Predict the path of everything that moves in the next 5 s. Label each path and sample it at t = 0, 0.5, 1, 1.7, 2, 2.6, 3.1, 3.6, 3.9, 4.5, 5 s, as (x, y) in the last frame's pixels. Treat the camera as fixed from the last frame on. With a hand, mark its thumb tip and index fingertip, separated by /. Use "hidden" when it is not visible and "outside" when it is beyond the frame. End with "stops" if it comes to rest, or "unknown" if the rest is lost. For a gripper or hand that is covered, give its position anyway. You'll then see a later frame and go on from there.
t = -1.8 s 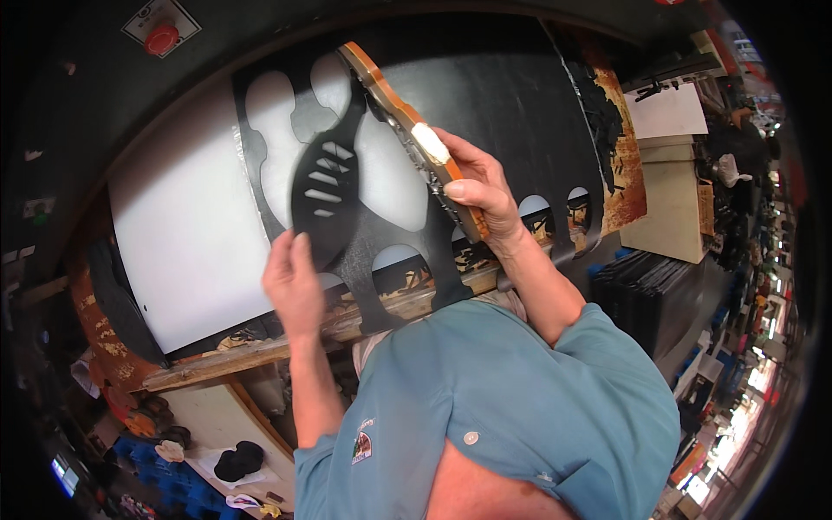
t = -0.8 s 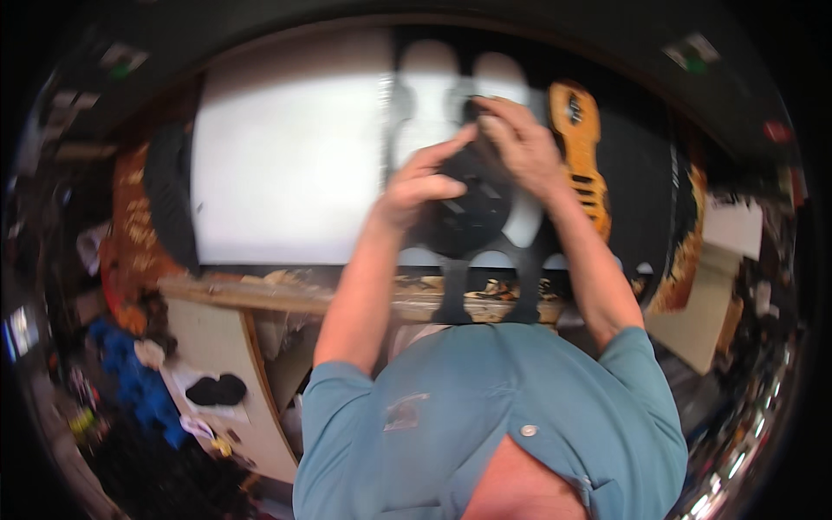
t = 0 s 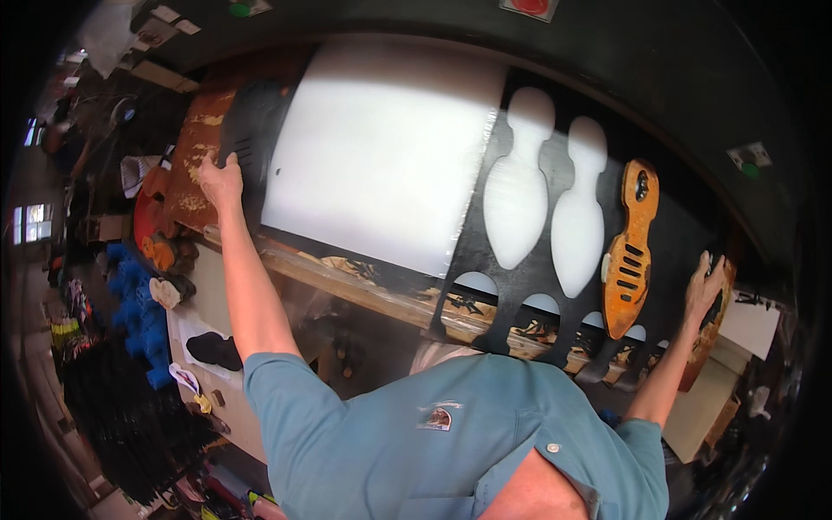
orange sole-shaped cutting die: (632, 247) (622, 225) (613, 204) (596, 206) (596, 206) (596, 206) (596, 206) (602, 197) (610, 202) (620, 231) (641, 249)
black rubber sheet: (553, 221) (553, 221) (553, 221) (564, 262) (545, 254) (582, 299) (598, 297) (603, 285) stops
black slotted sole piece: (250, 136) (235, 145) stops
sliding table with white cutting board: (383, 156) (383, 156) (383, 156) (401, 200) (375, 245) (385, 296) (388, 267) (419, 155) stops
left hand: (232, 150)/(214, 150) (464, 182)/(464, 151) (454, 180)/(458, 156) (509, 316)/(519, 316) (509, 309)/(513, 311) (544, 324)/(543, 320) (540, 327)/(539, 320) (567, 277)/(571, 260) (589, 237)/(599, 208) (632, 314)/(636, 262) (536, 238)/(536, 225)
right hand: (705, 250)/(716, 247) (605, 289)/(640, 247) (618, 255)/(639, 234) (655, 309)/(659, 310) (720, 297)/(721, 294) (623, 337)/(624, 335) (618, 341)/(618, 338) (608, 273)/(649, 240) (607, 265)/(639, 224) (648, 289)/(652, 245) (668, 303)/(670, 260)

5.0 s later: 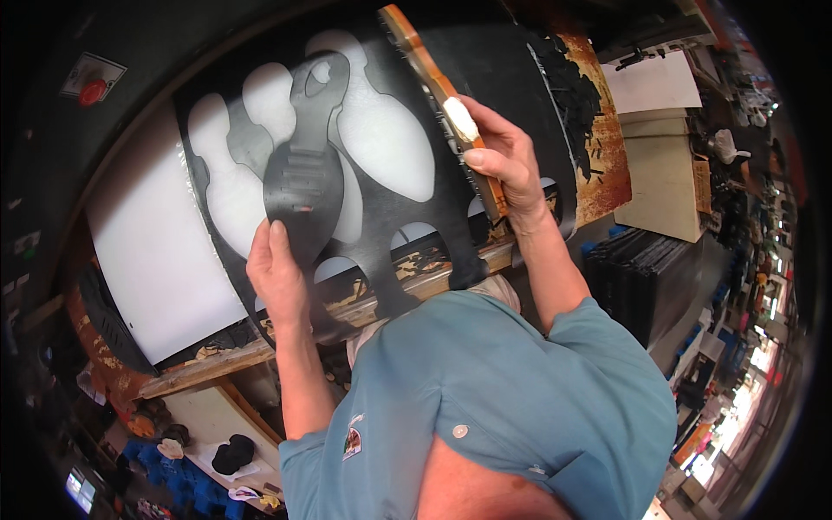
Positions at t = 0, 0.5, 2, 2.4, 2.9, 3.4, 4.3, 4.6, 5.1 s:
orange sole-shaped cutting die: (445, 110) (452, 100) (429, 99) (429, 99) hidden hidden (432, 72) (458, 78) (454, 99)
black rubber sheet: (383, 208) (383, 208) (427, 210) (416, 228) (449, 249) (451, 258) (403, 195) stops
black slotted sole piece: (307, 162) (240, 187) (118, 285) stops
sliding table with white cutting board: (156, 247) (156, 247) (199, 309) (216, 345) (233, 373) (225, 367) (161, 241) stops
left hand: (280, 220)/(284, 203) (206, 223)/(195, 207) (368, 280)/(369, 275) (362, 271)/(359, 273) (366, 263)/(359, 269) (368, 260)/(357, 267) (392, 128)/(388, 101) (404, 114)/(392, 86) (485, 164)/(465, 112)
right hand: (469, 154)/(453, 103) (449, 176)/(469, 110) (470, 183)/(475, 169) (530, 135)/(537, 140) (494, 214)/(500, 218) (498, 215)/(502, 219) (435, 144)/(448, 79) (476, 126)/(470, 72) (488, 129)/(467, 87)

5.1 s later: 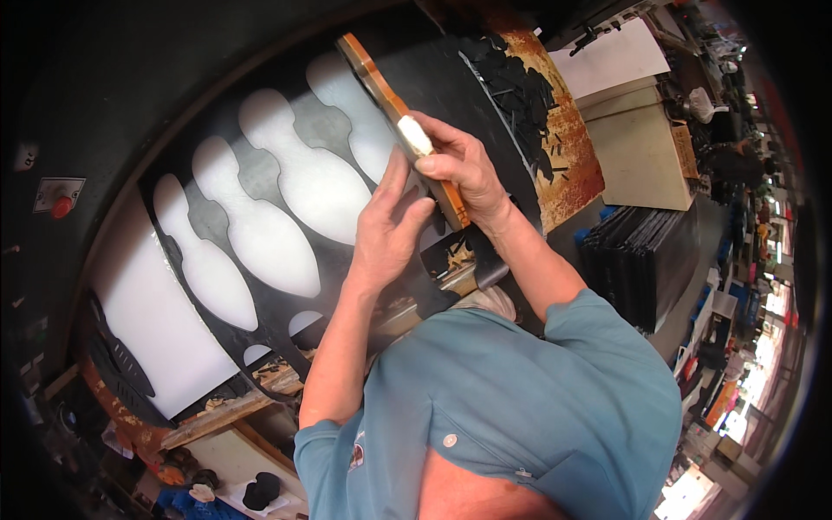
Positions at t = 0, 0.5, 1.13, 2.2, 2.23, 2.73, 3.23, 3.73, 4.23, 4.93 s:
orange sole-shaped cutting die: (403, 127) (417, 126) (446, 98) (428, 69) (421, 70) (405, 77) (409, 86) hidden hidden hidden
black rubber sheet: (338, 247) (338, 247) (338, 247) (338, 247) (338, 247) (338, 247) (359, 198) (364, 246) (393, 278) (409, 290)
black slotted sole piece: hidden (277, 199) (144, 293) (131, 386) stops
sliding table with white cutting board: (156, 318) (156, 318) (156, 318) (156, 318) (156, 318) (156, 318) (147, 335) (169, 377) (178, 391) (193, 408)
left hand: (431, 199)/(404, 148) (251, 259)/(256, 243) (128, 349)/(123, 344) (260, 227)/(253, 179) (257, 229)/(250, 181) (274, 225)/(253, 185) (366, 287)/(360, 276) (344, 272)/(340, 271) (339, 262)/(332, 266) (338, 258)/(330, 264)
right hand: (425, 163)/(404, 119) (448, 153)/(415, 119) (450, 171)/(451, 113) (444, 139)/(446, 71) (439, 139)/(440, 72) (423, 138)/(430, 72) (422, 144)/(451, 84) (425, 77)/(427, 66) (434, 200)/(440, 198) (440, 208)/(445, 209)

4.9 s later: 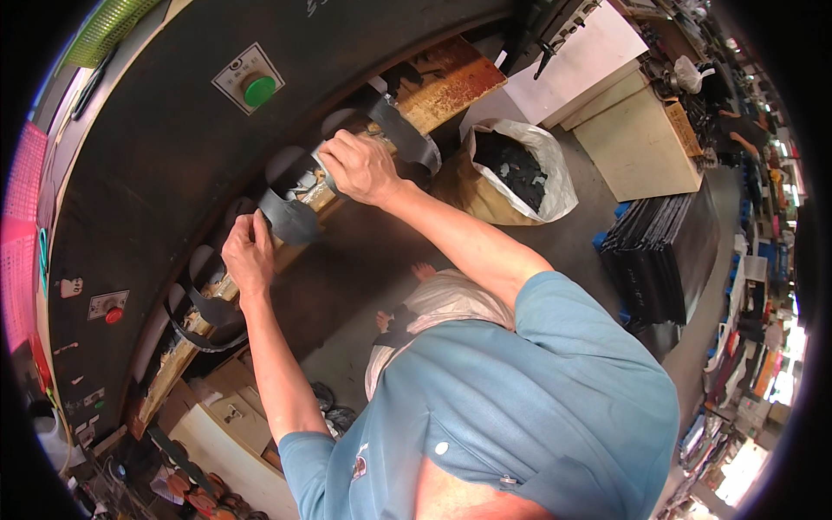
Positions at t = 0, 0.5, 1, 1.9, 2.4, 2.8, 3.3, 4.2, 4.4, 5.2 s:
orange sole-shaped cutting die: hidden (339, 103) (339, 136) (484, 46) (427, 78) (465, 44) (392, 108) (332, 152) (335, 151) (320, 130)
black rubber sheet: (283, 211) (282, 209) (285, 184) stops
black slotted sole piece: hidden hidden hidden (458, 72) (412, 93) (436, 68) (376, 112) (237, 221) (224, 235) (268, 264)
sliding table with white cutting board: (156, 354) (157, 337) (164, 339) stops
left hand: (258, 214)/(256, 222) (279, 245)/(278, 257) (285, 258)/(290, 249) (319, 160)/(305, 141) (309, 159)/(301, 141) (308, 157)/(301, 141) (331, 159)/(300, 134) (230, 279)/(223, 262) (221, 288)/(212, 273) (251, 235)/(250, 210)
right hand: (324, 155)/(328, 155) (355, 186)/(358, 183) (355, 188)/(354, 126) (522, 84)/(457, 68) (454, 85)/(409, 88) (504, 70)/(426, 63) (399, 108)/(379, 119) (357, 209)/(356, 154) (360, 210)/(356, 157) (253, 199)/(245, 182)

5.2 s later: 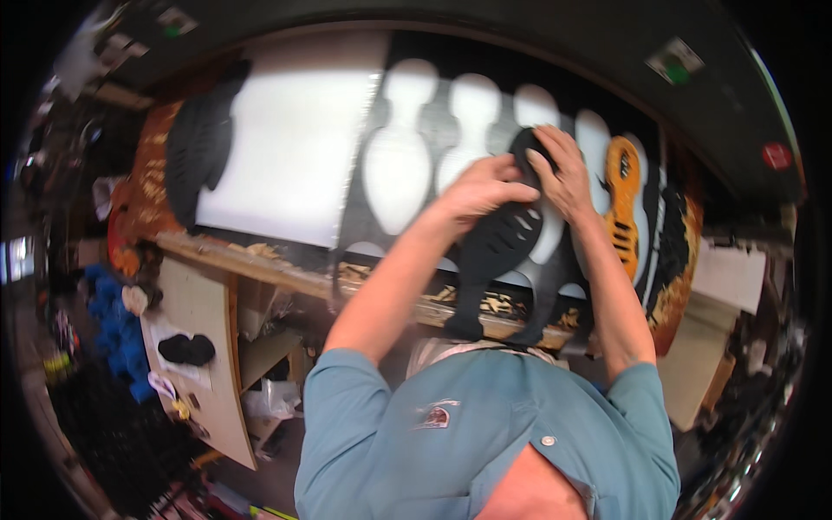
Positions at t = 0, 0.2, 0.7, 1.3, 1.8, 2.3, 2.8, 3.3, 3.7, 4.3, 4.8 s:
black slotted sole piece: (507, 221) (517, 219) (303, 154) (233, 107) stops
pile of black rubber scraps: (672, 247) (672, 247) (672, 247) (672, 247) (670, 227) (670, 251) (683, 271) (704, 276) hidden hidden hidden
left hand: (531, 191)/(523, 159) (538, 193)/(548, 146) (292, 141)/(288, 107) (313, 79)/(306, 65) (664, 289)/(675, 230) (657, 289)/(667, 229) (666, 286)/(695, 246) (691, 307)/(713, 275) (658, 286)/(671, 234) (713, 279)/(712, 258) (629, 199)/(628, 171)
right hand: (532, 154)/(536, 133) (554, 149)/(542, 138) (605, 153)/(588, 169) (697, 225)/(696, 226) (656, 141)/(651, 134) (661, 200)/(662, 180) (679, 237)/(676, 222) (698, 268)/(699, 254) (701, 262)/(706, 249) (720, 294)/(718, 287) (674, 280)/(683, 263)

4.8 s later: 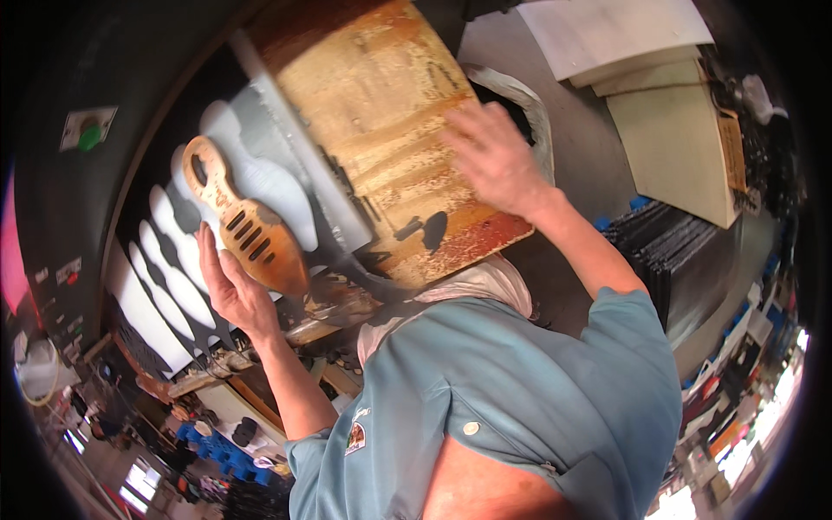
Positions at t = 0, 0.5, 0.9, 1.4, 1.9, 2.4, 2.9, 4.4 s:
orange sole-shaped cutting die: (243, 221) (243, 221) (233, 212) (223, 207) (222, 236) (239, 238) (190, 284) (296, 288)
black rubber sheet: (227, 253) (227, 253) (227, 253) (232, 241) (218, 243) (217, 258) (208, 232) (208, 232)
left hand: (223, 250)/(208, 226) (231, 255)/(209, 246) (185, 221)/(184, 207) (198, 192)/(202, 192) (267, 308)/(261, 304) (174, 299)/(161, 293) (185, 290)/(165, 286) (285, 176)/(271, 132)
right hand: (455, 162)/(444, 133) (462, 165)/(441, 148) (294, 263)/(279, 194) (273, 256)/(274, 182) (283, 284)/(267, 220) (306, 279)/(276, 231) (237, 343)/(250, 242) (360, 363)/(352, 255)

